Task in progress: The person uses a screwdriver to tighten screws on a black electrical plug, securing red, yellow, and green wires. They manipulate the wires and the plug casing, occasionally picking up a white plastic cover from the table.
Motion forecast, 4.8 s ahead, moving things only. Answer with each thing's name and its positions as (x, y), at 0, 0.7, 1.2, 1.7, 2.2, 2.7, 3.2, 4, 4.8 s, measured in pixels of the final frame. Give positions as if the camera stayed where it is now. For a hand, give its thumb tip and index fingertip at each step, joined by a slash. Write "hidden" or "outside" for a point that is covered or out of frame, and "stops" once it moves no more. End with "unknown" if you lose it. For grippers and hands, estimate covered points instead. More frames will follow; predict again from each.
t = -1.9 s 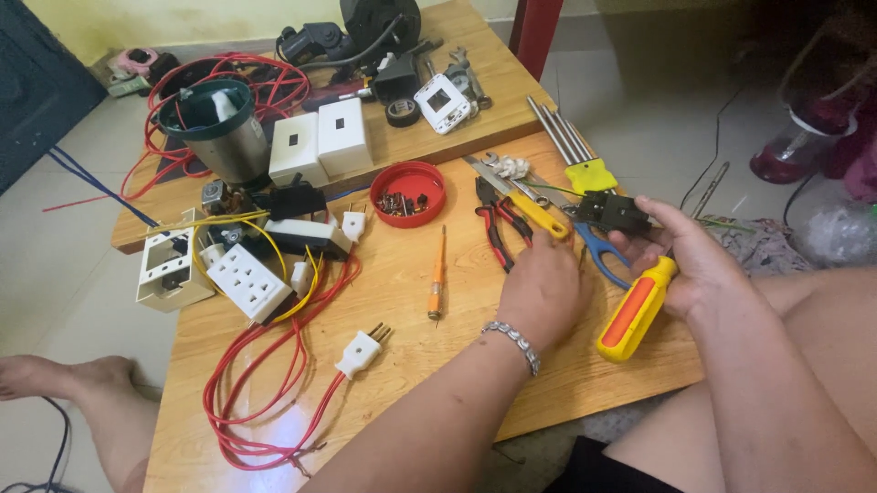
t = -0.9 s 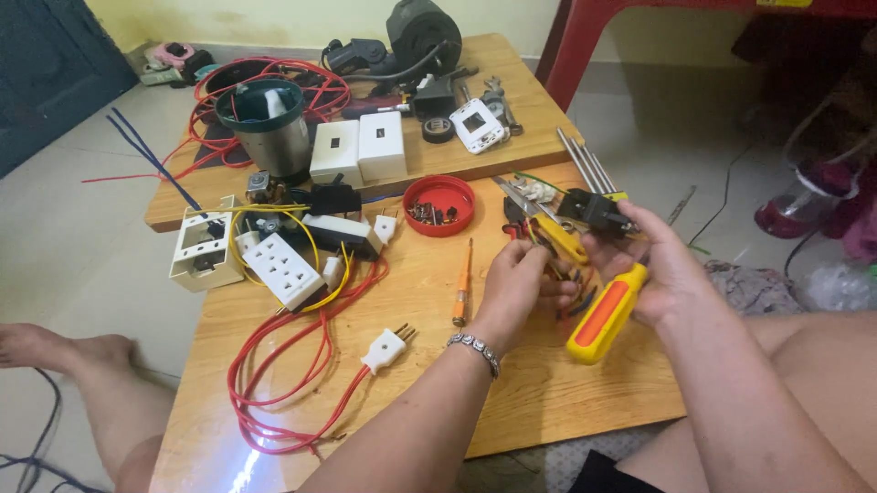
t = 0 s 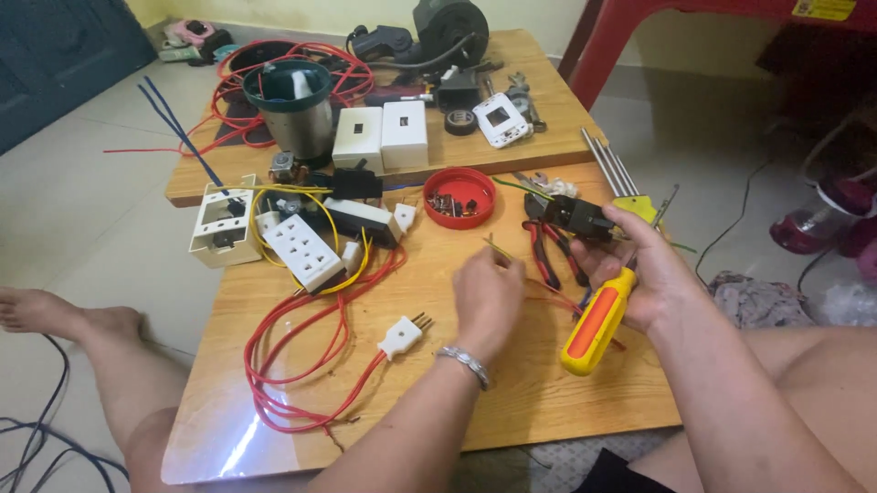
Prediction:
yellow and red screwdriver: (615, 293) (571, 304) (558, 311) (557, 314) (542, 312) (535, 311) (531, 312) (528, 311) (524, 307)
black electrical switch block with wires: (578, 219) (523, 233) (506, 244) (501, 251) (482, 251) (481, 251) (479, 253) (474, 250) (467, 251)
short yellow-green wire: (497, 249) (460, 247) (450, 260) (446, 267) (426, 258) (421, 261) (418, 261) (412, 261) (408, 263)
left hand: (517, 265)/(509, 273) (447, 267)/(453, 258) (434, 271)/(438, 273) (428, 274)/(434, 276) (424, 252)/(410, 248) (435, 259)/(430, 255) (425, 247)/(433, 258) (420, 246)/(426, 249) (429, 254)/(434, 250)
right hand: (612, 202)/(599, 227) (552, 221)/(542, 246) (539, 225)/(524, 252) (526, 227)/(520, 250) (508, 231)/(505, 251) (502, 232)/(503, 249) (499, 234)/(499, 249) (492, 233)/(491, 247) (483, 232)/(485, 245)

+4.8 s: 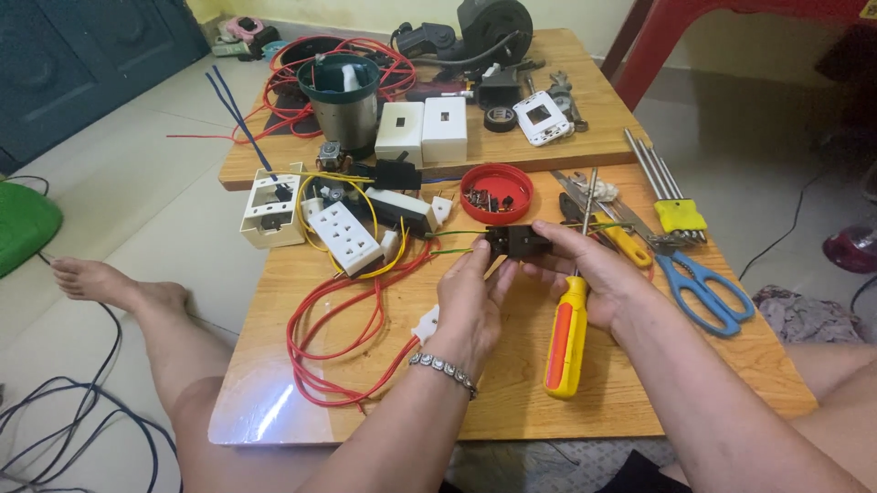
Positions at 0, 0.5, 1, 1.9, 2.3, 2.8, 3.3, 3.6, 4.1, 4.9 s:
yellow and red screwdriver: (573, 301) (581, 310) (607, 348) (586, 342) (590, 349) (587, 347) (587, 360) (585, 345) (584, 372) (575, 348)
left hand: (479, 243)/(483, 241) (482, 244)/(480, 242) (475, 244)/(468, 239) (475, 244)/(485, 242) (476, 245)/(489, 248) (474, 247)/(478, 245) (483, 247)/(483, 240) (483, 248)/(482, 240) (491, 247)/(491, 240) (492, 248)/(501, 247)
right hand: (537, 224)/(537, 238) (564, 206)/(545, 251) (566, 273)/(556, 291) (568, 332)/(556, 310) (579, 334)/(564, 332) (578, 331)/(566, 327) (552, 321)/(544, 327) (558, 320)/(549, 323) (541, 311)/(533, 326) (549, 305)/(544, 311)

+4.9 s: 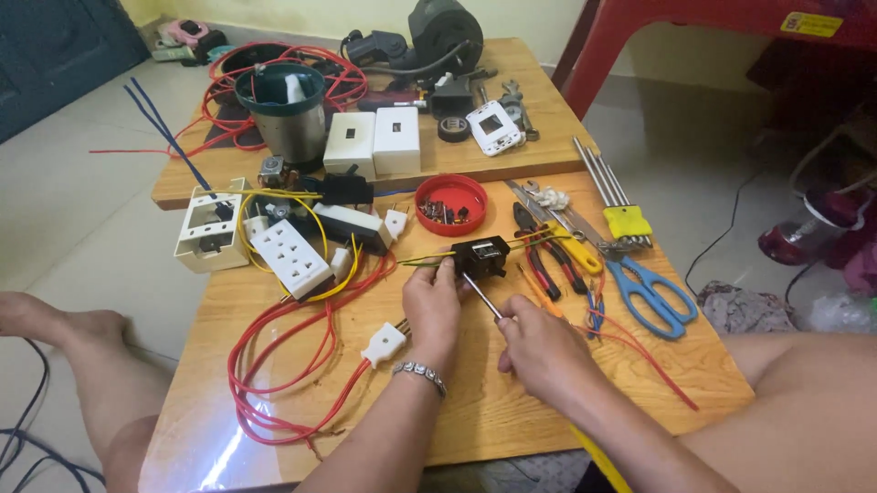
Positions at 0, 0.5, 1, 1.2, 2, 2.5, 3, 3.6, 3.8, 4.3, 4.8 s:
yellow and red screwdriver: (532, 363) (537, 399) (550, 411) (552, 433) (540, 357) (551, 325) (540, 327) (535, 329) (534, 330) stops
black electrical switch block with wires: (481, 256) (485, 259) (492, 268) (493, 277) (466, 234) (461, 233) stops
short yellow-green wire: (426, 263) (430, 262) (435, 268) (436, 281) (411, 240) stops
left hand: (447, 264)/(457, 262) (452, 264)/(459, 259) (457, 273)/(462, 263) (458, 283)/(466, 283) (433, 240)/(442, 238) (431, 237)/(438, 235) (430, 237)/(436, 237) (430, 234)/(434, 231) stops
right hand: (504, 321)/(500, 326) (489, 324)/(477, 333) (505, 327)/(484, 336) (509, 346)/(493, 361) (543, 394)/(543, 348) (572, 357)/(575, 333) (571, 346)/(554, 351) (549, 371)/(552, 349) (561, 350)/(548, 352) (553, 353)/(541, 363) (552, 357)/(538, 357)

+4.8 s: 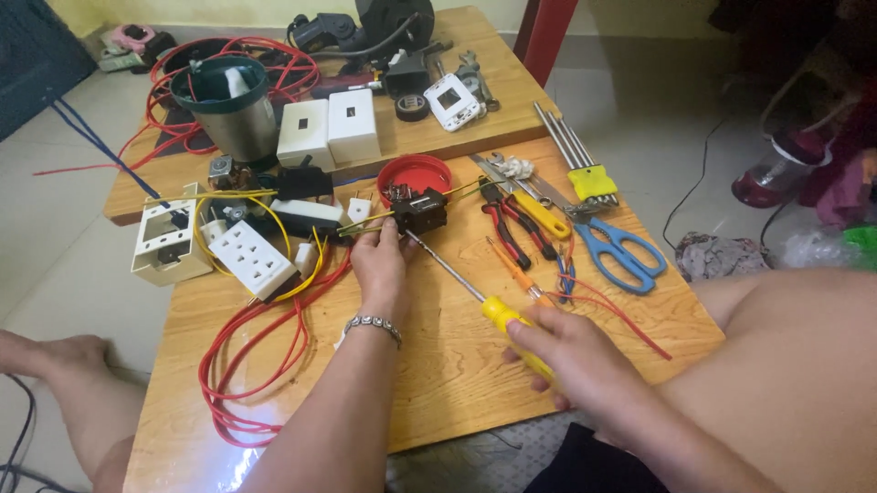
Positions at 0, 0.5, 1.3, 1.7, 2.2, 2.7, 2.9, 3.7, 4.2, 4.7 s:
yellow and red screwdriver: (496, 311) (494, 309) (496, 306) (498, 293) (496, 304) (497, 311) (497, 314) (484, 319) (495, 314) (504, 310)
right hand: (517, 331)/(506, 332) (525, 314)/(510, 335) (518, 311)/(501, 293) (526, 298)/(506, 306) (522, 311)/(502, 313) (509, 338)/(509, 324) (512, 332)/(505, 335) (502, 336)/(486, 328) (517, 327)/(494, 327) (519, 329)/(503, 325)

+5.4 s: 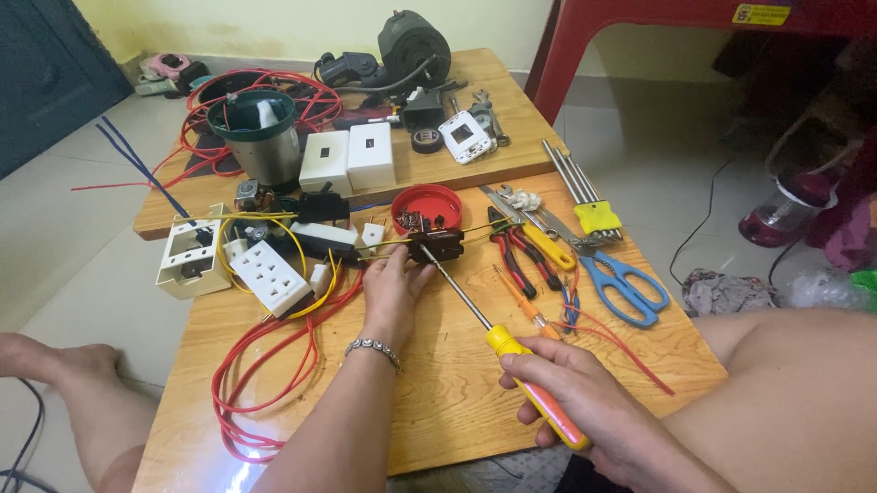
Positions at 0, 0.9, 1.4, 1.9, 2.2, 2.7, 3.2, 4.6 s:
yellow and red screwdriver: (502, 340) (504, 331) (495, 337) (499, 335) (496, 337) (519, 340) (481, 307) (481, 307)
black electrical switch block with wires: (436, 246) (435, 248) (436, 247) (438, 248) (439, 247) (364, 210) (407, 266) (414, 274)
short yellow-green wire: (382, 257) (379, 258) (380, 257) (384, 255) (385, 253) (366, 264) (343, 277) (342, 253)
left hand: (400, 249)/(407, 246) (403, 242)/(409, 238) (406, 243)/(408, 231) (408, 242)/(415, 233) (409, 240)/(414, 229) (321, 218)/(333, 213) (358, 254)/(380, 261) (353, 246)/(362, 250)
right hand: (511, 359)/(499, 355) (513, 351)/(525, 340) (520, 345)/(493, 358) (521, 330)/(492, 353) (515, 336)/(488, 356) (522, 367)/(517, 379) (493, 256)/(484, 269) (503, 273)/(489, 265)

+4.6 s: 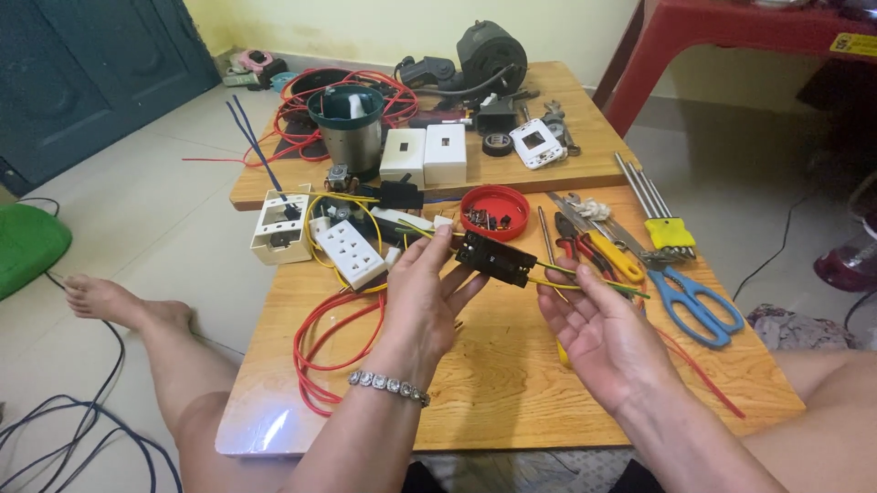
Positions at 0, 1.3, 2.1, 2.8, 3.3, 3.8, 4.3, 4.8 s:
yellow and red screwdriver: (555, 294) (555, 294) (555, 294) (653, 344) (579, 333) (572, 335) (567, 333) (565, 325)
short yellow-green wire: (430, 231) (441, 242) (427, 236) (431, 243) (438, 244) stops
left hand: (443, 226)/(447, 232) (451, 237)/(466, 230) (445, 233)/(447, 233) (451, 239)/(459, 243) (460, 240)/(465, 246) (463, 241)/(467, 250) (459, 241)/(472, 239) (463, 242)/(469, 231)
right hand: (585, 266)/(568, 259) (584, 260)/(569, 257) (560, 272)/(566, 276) (683, 387)/(684, 371) (600, 370)/(604, 350) (596, 373)/(603, 357) (605, 350)/(580, 372) (620, 347)/(557, 357)

